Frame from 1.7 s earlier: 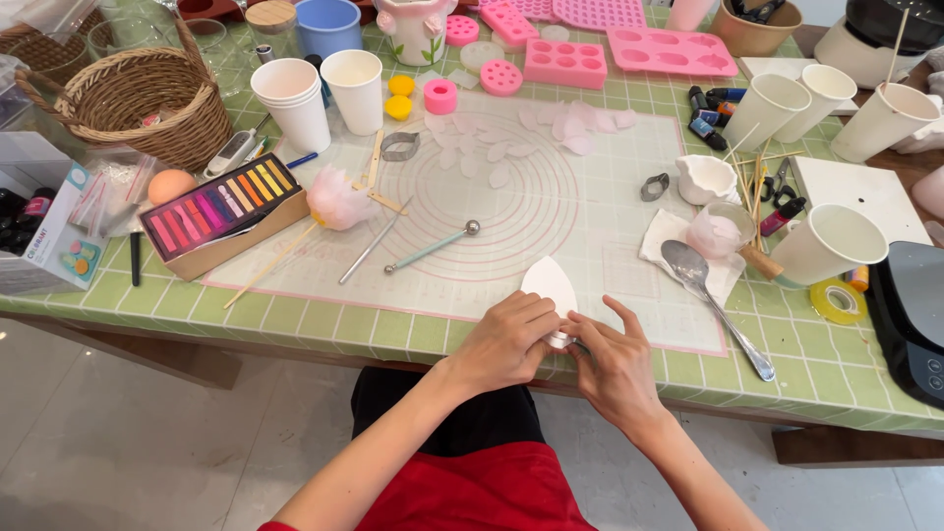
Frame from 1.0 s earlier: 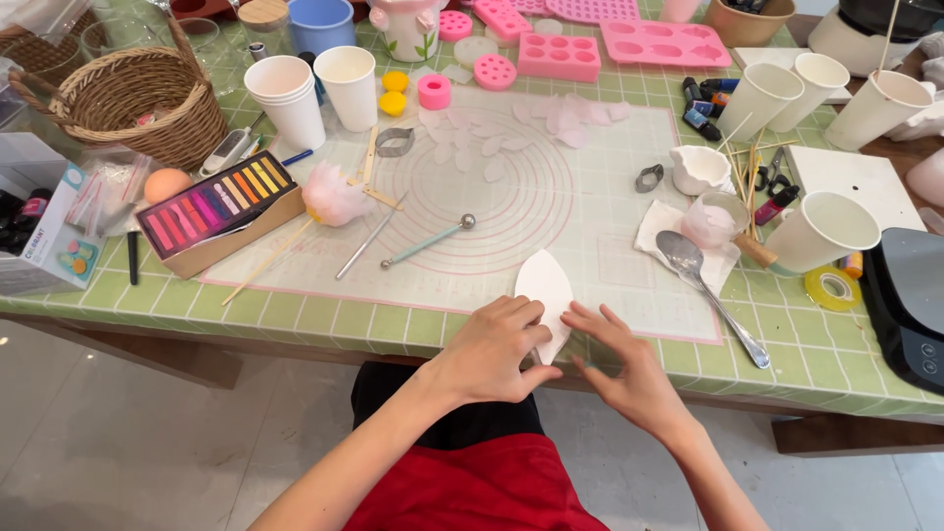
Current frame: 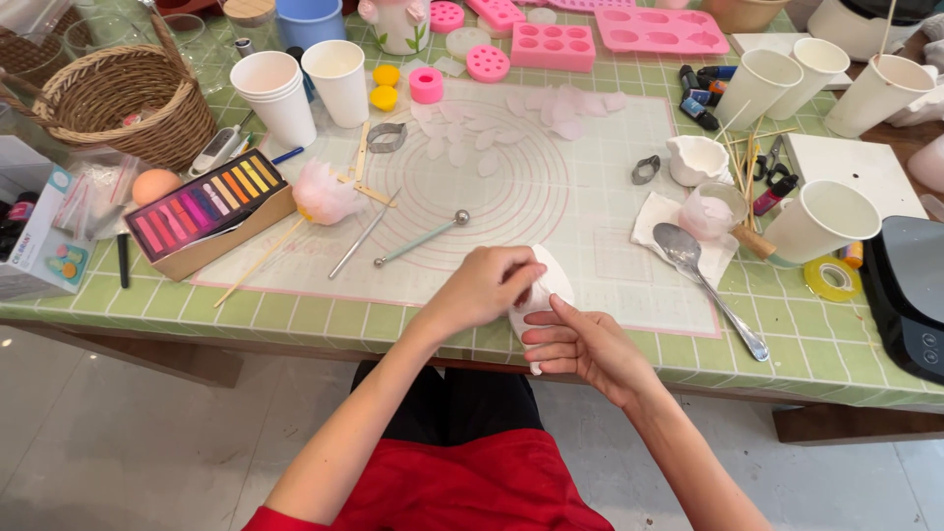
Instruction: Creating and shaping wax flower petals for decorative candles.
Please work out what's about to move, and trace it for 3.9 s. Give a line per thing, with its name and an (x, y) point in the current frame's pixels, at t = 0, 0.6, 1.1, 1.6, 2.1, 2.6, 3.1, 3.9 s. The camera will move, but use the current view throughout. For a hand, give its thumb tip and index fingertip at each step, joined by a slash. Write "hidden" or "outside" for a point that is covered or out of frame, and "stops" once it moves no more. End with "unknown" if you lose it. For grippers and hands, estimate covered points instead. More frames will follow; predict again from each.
pale pink wax petal: (537, 307) (589, 340) (590, 338) (574, 321) (568, 315) (572, 320) (565, 314) (557, 329)
left hand: (540, 270)/(528, 287) (542, 291)/(535, 297) (580, 321)/(578, 319) (572, 311)/(571, 285) (552, 308)/(561, 280) (551, 315)/(561, 314) (542, 303)/(543, 275) (561, 314)/(557, 298)
right hand: (561, 299)/(528, 322) (595, 363)/(577, 366) (620, 302)/(550, 309) (623, 269)/(544, 253) (635, 272)/(537, 258) (614, 280)/(531, 269) (629, 273)/(542, 250) (618, 276)/(533, 253)

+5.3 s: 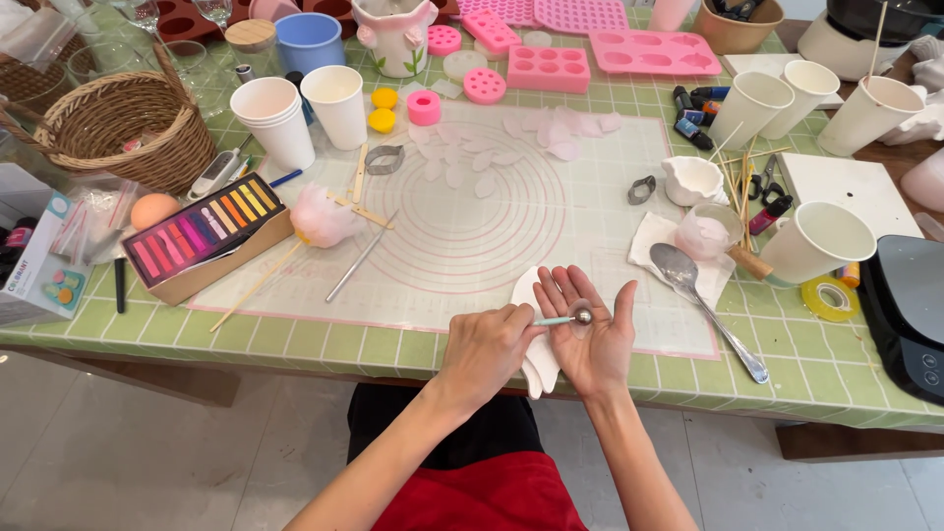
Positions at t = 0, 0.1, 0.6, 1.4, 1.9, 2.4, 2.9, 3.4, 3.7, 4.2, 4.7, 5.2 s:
teal ball-tipped modeling tool: (552, 320) (554, 317) (564, 330) (552, 332) (550, 319) (555, 334) (555, 315) (547, 322) (559, 312) (559, 315) (552, 303) (445, 243)
left hand: (541, 330)/(523, 330) (545, 327)/(524, 330) (561, 341)/(545, 334) (547, 340)/(526, 332) (539, 331)/(516, 337) (544, 345)/(526, 346) (543, 324)/(513, 334) (536, 329)/(515, 327) (542, 318)/(519, 331) (546, 318)/(516, 330) (541, 312)/(516, 308) (443, 248)/(428, 241)
right hand: (639, 282)/(567, 269) (638, 282)/(570, 271) (644, 286)/(569, 273) (646, 285)/(576, 279) (638, 283)/(575, 260) (647, 283)/(569, 271) (639, 281)/(569, 271) (639, 280)/(568, 266) (639, 283)/(566, 269) (633, 284)/(566, 268) (632, 278)/(569, 259) (624, 266)/(560, 249)

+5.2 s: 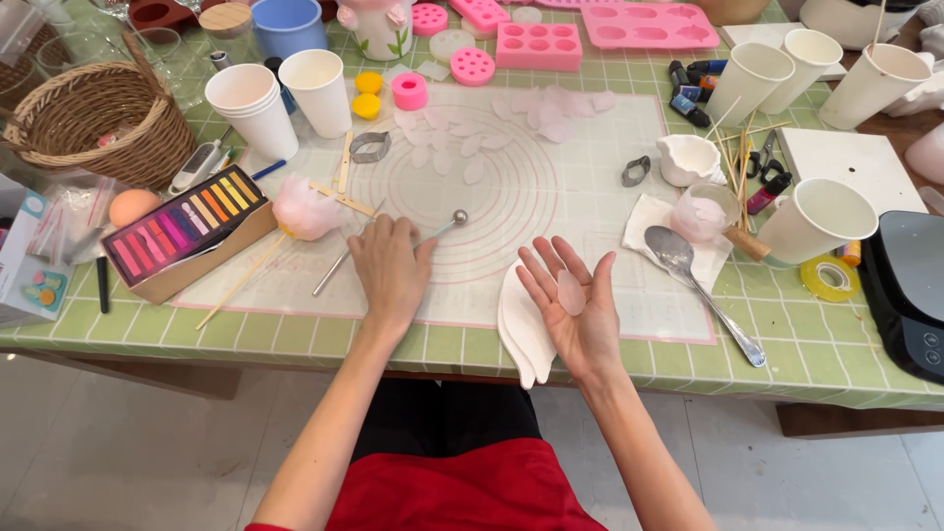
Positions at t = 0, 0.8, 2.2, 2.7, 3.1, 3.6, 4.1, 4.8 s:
white leaf-shaped silicone veiner mold: (525, 323) (525, 323) (525, 323) (525, 323) (525, 323) (525, 323) (525, 323) (522, 297)
teal ball-tipped modeling tool: (432, 236) (422, 256) stops
pale pink wax petal: (571, 292) (531, 290) (524, 305) (528, 303) (536, 292) (536, 288) (534, 278) (405, 170)
left hand: (433, 240)/(417, 234) (528, 281)/(511, 281) (509, 292)/(514, 286) (517, 285)/(515, 284) (531, 284)/(533, 273) (530, 278)/(527, 273) (535, 274)/(526, 274) (393, 163)/(384, 160)
right hand: (617, 255)/(553, 239) (541, 296)/(518, 281) (540, 313)/(511, 309) (540, 311)/(512, 305) (543, 296)/(516, 283) (554, 285)/(531, 279) (535, 293)/(524, 283) (539, 374)/(535, 314)

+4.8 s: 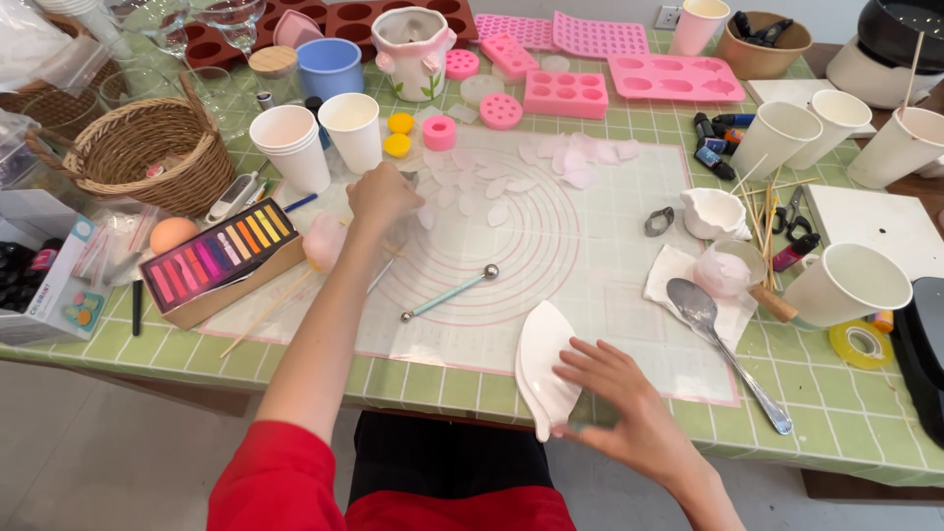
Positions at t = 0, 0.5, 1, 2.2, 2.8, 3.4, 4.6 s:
white leaf-shaped silicone veiner mold: (546, 361) (549, 355) (553, 366) (565, 367) (563, 364) (569, 359) (551, 360)
pale pink wax petal: hidden hidden hidden (611, 264) (522, 343) (549, 367) (545, 385)
left hand: (420, 203)/(412, 199) (450, 201)/(446, 200) (574, 249)/(580, 243) (611, 266)/(609, 259) (533, 348)/(535, 326) (556, 369)/(548, 354) (561, 415)/(547, 367)
right hand: (557, 430)/(555, 367) (572, 401)/(565, 389) (546, 429)/(551, 405) (542, 445)/(549, 406) (607, 328)/(595, 329) (623, 315)/(608, 318) (603, 338)/(591, 338)

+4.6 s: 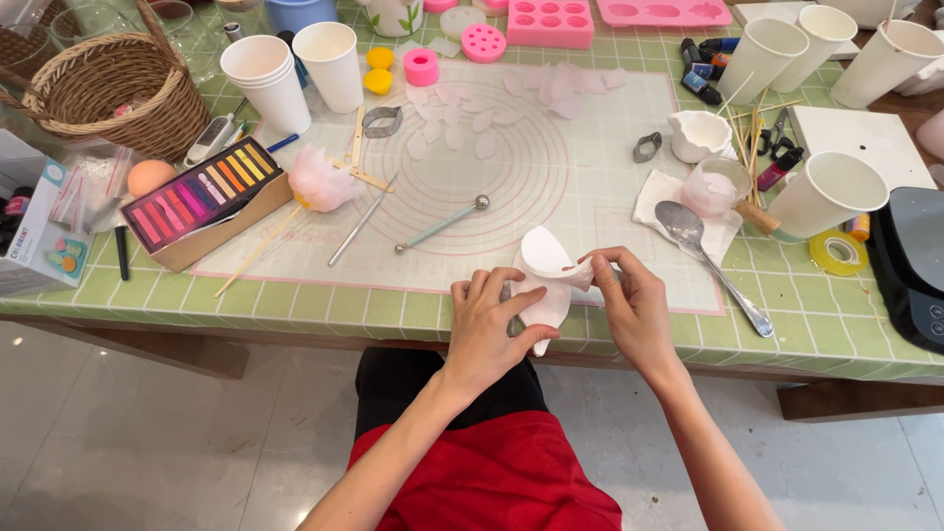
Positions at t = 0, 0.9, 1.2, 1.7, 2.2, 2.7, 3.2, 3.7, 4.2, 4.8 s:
left hand: (556, 338)/(541, 294) (522, 325)/(517, 308) (522, 324)/(520, 299) (533, 334)/(531, 316) (561, 365)/(560, 331) (532, 325)/(532, 306) (515, 308)/(525, 292) (506, 320)/(525, 296) (529, 368)/(534, 332) (523, 328)/(538, 315)
right hand: (596, 260)/(584, 263) (560, 324)/(555, 306) (557, 331)/(552, 316) (573, 305)/(566, 289) (595, 274)/(583, 275) (586, 284)/(572, 284) (560, 314)/(553, 304) (546, 359)/(547, 332) (565, 359)/(549, 315) (567, 328)/(551, 306)

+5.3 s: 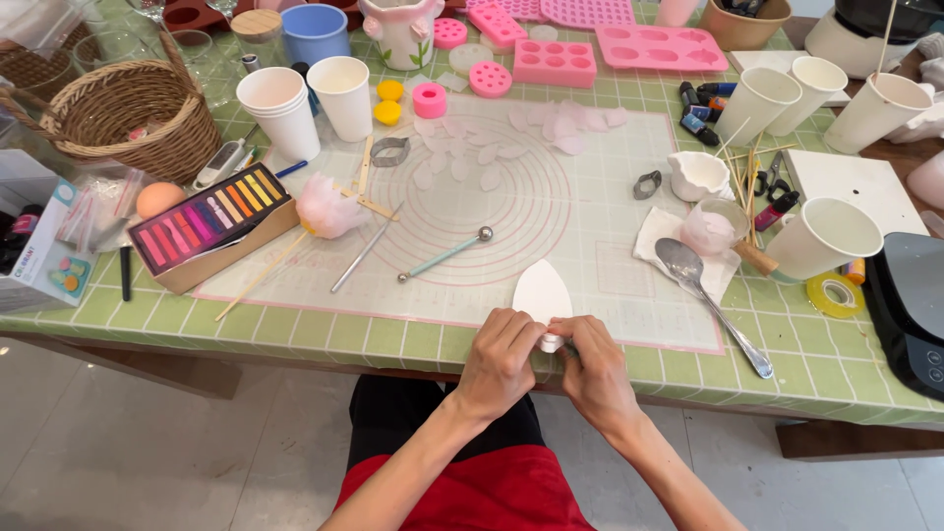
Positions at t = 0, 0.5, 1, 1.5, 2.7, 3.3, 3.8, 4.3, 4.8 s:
left hand: (523, 346)/(540, 332) (524, 339)/(537, 330) (530, 331)/(532, 330) (523, 333)/(533, 327) (523, 331)/(533, 323) (541, 338)/(538, 323) (523, 335)/(528, 328) (522, 334)/(534, 328) (529, 342)/(532, 332)

